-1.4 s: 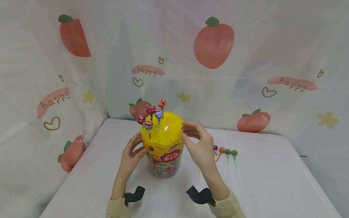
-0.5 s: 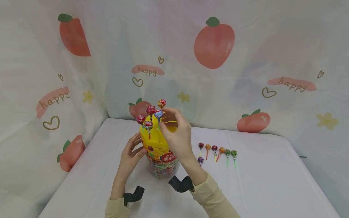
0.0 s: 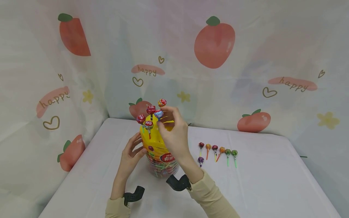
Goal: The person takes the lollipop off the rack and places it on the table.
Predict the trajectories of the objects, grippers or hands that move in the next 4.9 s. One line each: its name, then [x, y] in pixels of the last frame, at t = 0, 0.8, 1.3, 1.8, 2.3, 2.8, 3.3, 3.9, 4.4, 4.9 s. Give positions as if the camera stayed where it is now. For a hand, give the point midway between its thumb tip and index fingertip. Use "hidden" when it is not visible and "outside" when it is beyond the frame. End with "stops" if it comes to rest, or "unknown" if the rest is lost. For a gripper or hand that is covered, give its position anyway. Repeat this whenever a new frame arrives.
blue lollipop with green stick: [159, 114] [164, 112] [177, 119] [189, 130] [201, 145] [205, 149] [208, 154] [208, 160] [208, 163] [208, 163]
right hand: [165, 115] [170, 112] [183, 120] [196, 132] [206, 146] [211, 150] [214, 154] [215, 161] stops

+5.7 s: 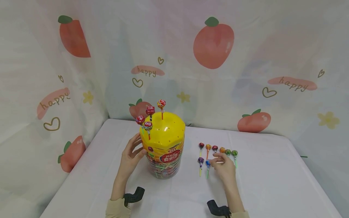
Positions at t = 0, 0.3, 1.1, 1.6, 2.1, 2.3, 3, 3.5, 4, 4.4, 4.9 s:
yellow-orange lollipop with red stick: [161, 105] [161, 105] [161, 105] [161, 105] [161, 105] [161, 105] [161, 105] [162, 105] [165, 101] [177, 102] [190, 111]
right hand: [218, 158] [218, 153] [203, 138] [192, 128] [181, 117] [177, 113] [168, 108] [168, 107] [170, 103] [181, 105] [194, 114]

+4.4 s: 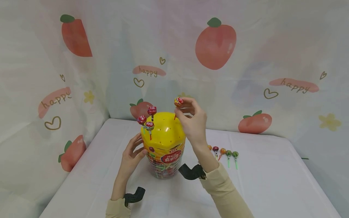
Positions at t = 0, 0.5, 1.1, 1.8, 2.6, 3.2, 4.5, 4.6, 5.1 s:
yellow-orange lollipop with red stick: [178, 102] [192, 112] [202, 129] [215, 147] [220, 158] [218, 163] [216, 166] stops
right hand: [183, 105] [196, 115] [207, 131] [220, 149] [225, 161] [225, 166] [226, 167] [226, 166] [223, 157]

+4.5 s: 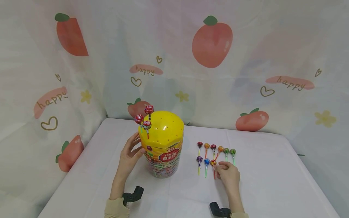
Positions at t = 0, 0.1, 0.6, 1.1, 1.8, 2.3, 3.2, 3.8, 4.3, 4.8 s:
green and red lollipop with red stick: [147, 125] [147, 125] [147, 125] [147, 125] [147, 125] [147, 125] [147, 125] [147, 126] [154, 122] [173, 126]
right hand: [223, 164] [223, 164] [220, 155] [213, 144] [191, 137] [177, 133] [156, 128] [152, 125] [159, 122] [178, 125]

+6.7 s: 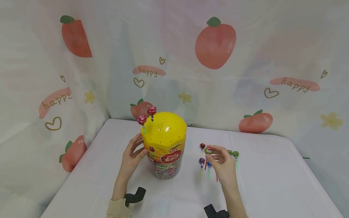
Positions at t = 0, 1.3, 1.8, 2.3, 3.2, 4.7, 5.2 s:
green and red lollipop with red stick: [209, 151] [224, 160] [223, 164] [222, 165] stops
right hand: [213, 151] [230, 159] [230, 163] [229, 165] [232, 162] [206, 135] [193, 129]

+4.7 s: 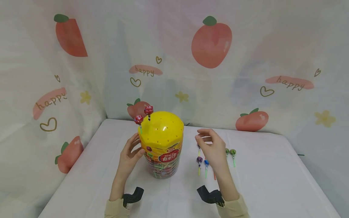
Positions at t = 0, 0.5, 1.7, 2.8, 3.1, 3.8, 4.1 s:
dark red lollipop with black stick: [148, 111] [148, 111] [148, 111] [149, 110] [151, 106] [170, 113] [179, 118]
right hand: [203, 134] [190, 128] [162, 116] [155, 110] [158, 107] [176, 114] [186, 118]

